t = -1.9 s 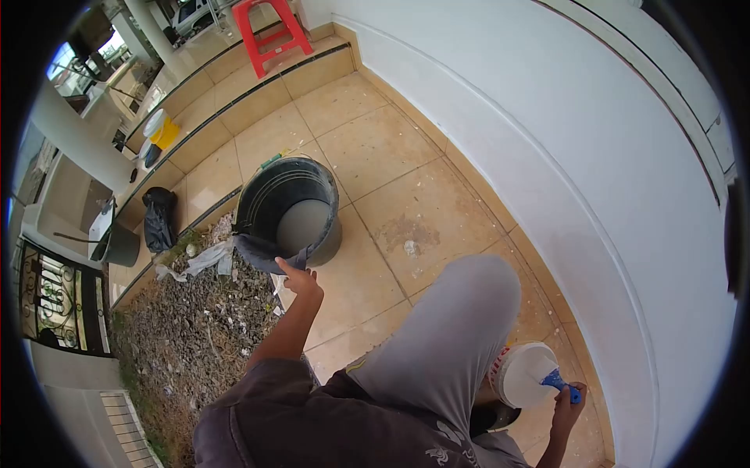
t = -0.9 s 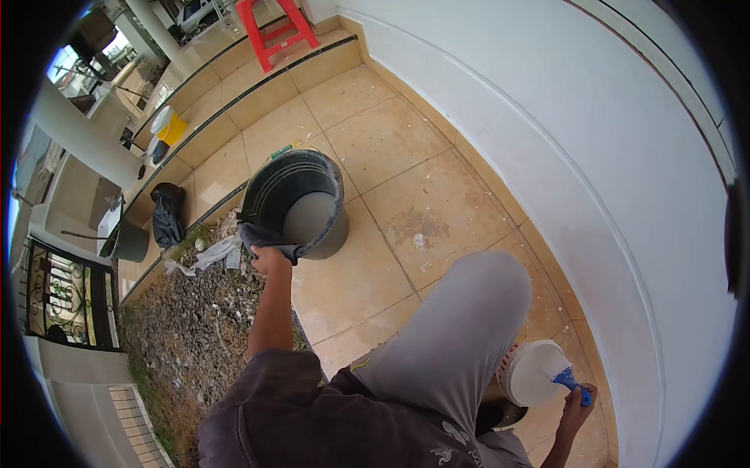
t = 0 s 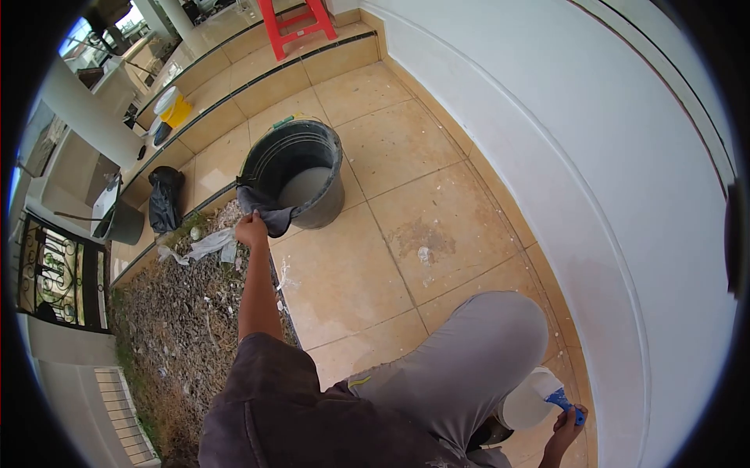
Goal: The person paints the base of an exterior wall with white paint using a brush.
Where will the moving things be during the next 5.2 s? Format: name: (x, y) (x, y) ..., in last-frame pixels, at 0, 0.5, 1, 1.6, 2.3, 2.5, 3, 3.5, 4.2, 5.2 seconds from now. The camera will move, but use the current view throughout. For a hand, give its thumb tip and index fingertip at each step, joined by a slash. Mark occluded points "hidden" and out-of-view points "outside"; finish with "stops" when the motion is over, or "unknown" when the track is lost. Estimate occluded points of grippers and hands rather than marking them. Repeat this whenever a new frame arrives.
blue-handled paintbrush: (558, 398) (557, 403) (559, 408) (561, 406) (552, 406) (543, 403) (535, 395) (538, 403) (542, 414) (538, 407)
large black water bucket: (293, 175) (293, 174) (292, 171) (291, 145) (308, 162) stops
dark grey rag: (266, 213) (263, 211) (254, 206) (259, 177) stops
left hand: (257, 213)/(251, 215) (263, 205)/(240, 212) (311, 210)/(296, 191) (306, 160)/(292, 143) (601, 257)/(610, 221) (650, 402)/(662, 379) (628, 405)/(628, 393) (577, 355)/(570, 348) (624, 394)/(618, 384) (538, 276)/(535, 271)
right hand: (574, 408)/(575, 406) (573, 413)/(574, 412) (574, 419)/(574, 418) (576, 418)/(576, 418) (563, 406)/(564, 406) (550, 404)/(553, 402) (530, 408)/(534, 400) (547, 407)/(548, 401) (535, 416)/(531, 418) (534, 409)/(527, 411)

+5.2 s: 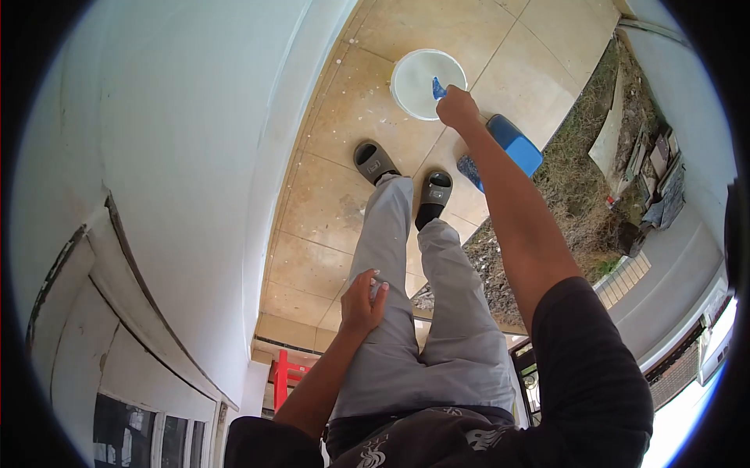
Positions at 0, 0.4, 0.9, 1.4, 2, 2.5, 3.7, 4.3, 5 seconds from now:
blue-handled paintbrush: (438, 89) (450, 103) (442, 110) (443, 109) (415, 154) (377, 220) (371, 211) (382, 233) (396, 251)
white and yellow paint bucket: (428, 84) (428, 84) (428, 84) (427, 103) (402, 151) (369, 208) stops
left hand: (382, 281)/(373, 269) (373, 183)/(376, 183) (370, 109)/(377, 110) (376, 118)/(378, 114) (354, 170)/(357, 166) (326, 224)/(329, 220) (326, 339)/(309, 332) (330, 335)/(314, 325) (327, 334)/(312, 325)
right hand: (444, 100)/(447, 97) (456, 113)/(457, 109) (452, 116)/(454, 111) (451, 116)/(452, 110) (419, 162)/(424, 161) (381, 230)/(386, 229) (376, 223)/(377, 219) (391, 245)/(394, 240) (405, 263)/(407, 259)

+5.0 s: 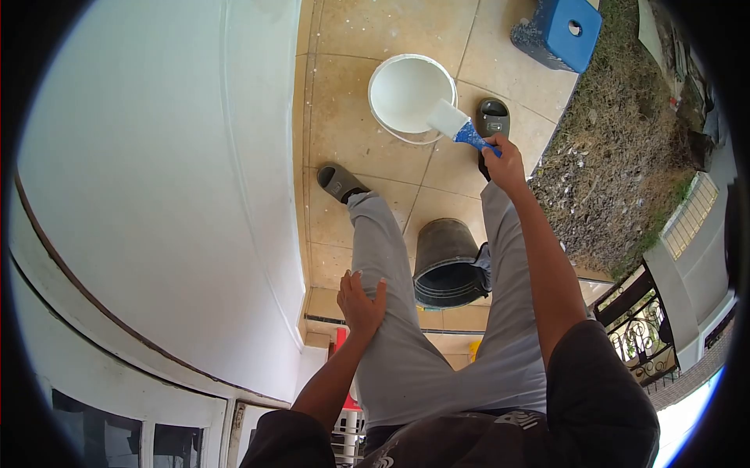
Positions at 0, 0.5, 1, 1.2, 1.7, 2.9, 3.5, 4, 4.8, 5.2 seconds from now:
blue-handled paintbrush: (466, 133) (463, 129) (386, 68) (295, 31) (284, 146) (275, 170) (271, 163) (268, 156) outside (279, 84)
left hand: (382, 284)/(357, 273) (382, 282)/(359, 272) (379, 284)/(357, 275) (378, 286)/(356, 277) (383, 286)/(363, 278) (362, 276)/(341, 267) stops
right hand: (485, 149)/(485, 146) (481, 147)/(476, 140) (410, 92)/(404, 86) (329, 51)/(325, 43) (321, 149)/(311, 147) (318, 172)/(295, 167) outside (302, 173)/(293, 167) outside (305, 106)/(301, 99)

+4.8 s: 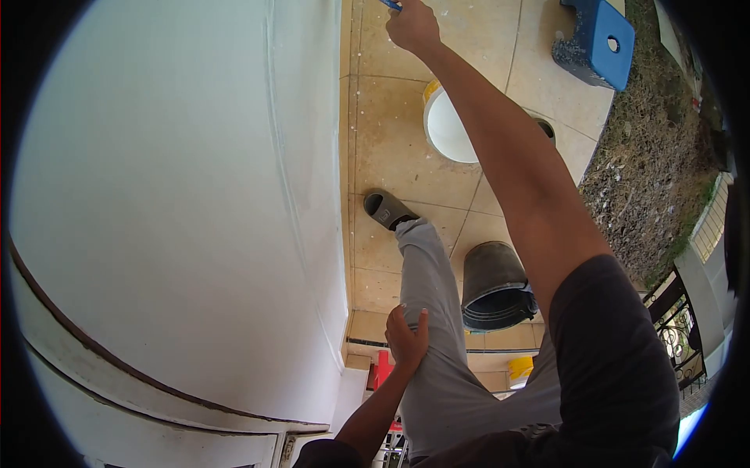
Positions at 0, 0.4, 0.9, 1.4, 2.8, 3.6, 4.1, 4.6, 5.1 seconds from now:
blue-handled paintbrush: (389, 4) (332, 113) (340, 174) (344, 75) (340, 90) (475, 123) (504, 146) (518, 165) (525, 179)
right hand: (397, 5)/(393, 3) (362, 138)/(358, 130) (375, 172)/(368, 170) (371, 95)/(370, 88) (360, 117)/(359, 109) (484, 130)/(485, 128) (523, 156)/(521, 152) (539, 176)/(535, 176) (549, 186)/(544, 188)

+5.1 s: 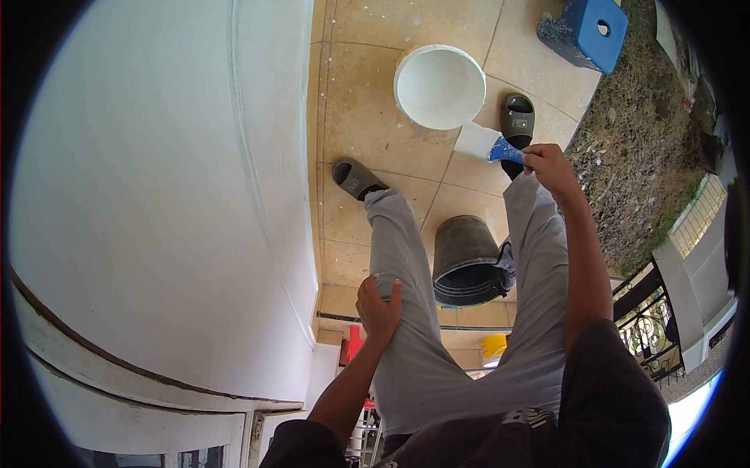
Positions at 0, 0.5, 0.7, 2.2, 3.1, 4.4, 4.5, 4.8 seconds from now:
blue-handled paintbrush: (499, 149) (478, 125) (456, 78) (317, 51) (312, 141) (308, 187) (311, 199) (317, 12)
right hand: (524, 157)/(519, 158) (503, 139)/(493, 135) (483, 94)/(468, 84) (356, 53)/(347, 48) (344, 154)/(335, 147) (340, 192)/(331, 186) (342, 196)/(332, 192) (357, 19)/(351, 14)

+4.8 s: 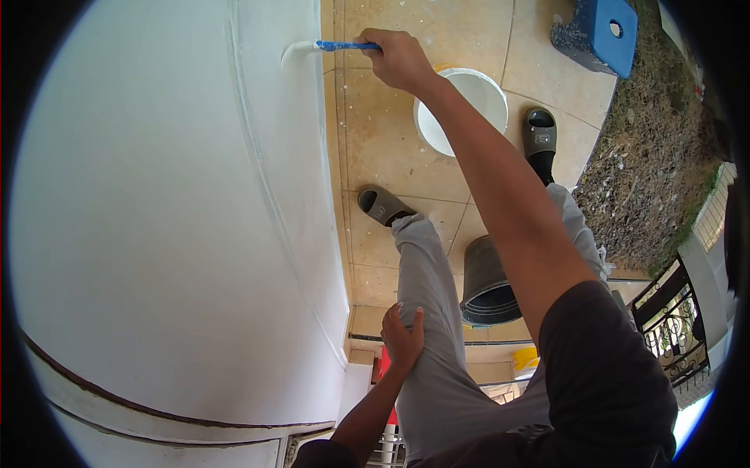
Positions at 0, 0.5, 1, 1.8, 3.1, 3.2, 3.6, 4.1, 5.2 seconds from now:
blue-handled paintbrush: (325, 46) (323, 92) (330, 199) (331, 200) (343, 215) (357, 217) (472, 159) (458, 117) (498, 149)
right hand: (368, 50)/(360, 44) (355, 112)/(351, 103) (363, 192)/(352, 190) (362, 212)/(353, 204) (375, 218)/(364, 212) (386, 217)/(377, 213) (510, 171)/(500, 169) (469, 131)/(470, 128) (525, 174)/(519, 159)

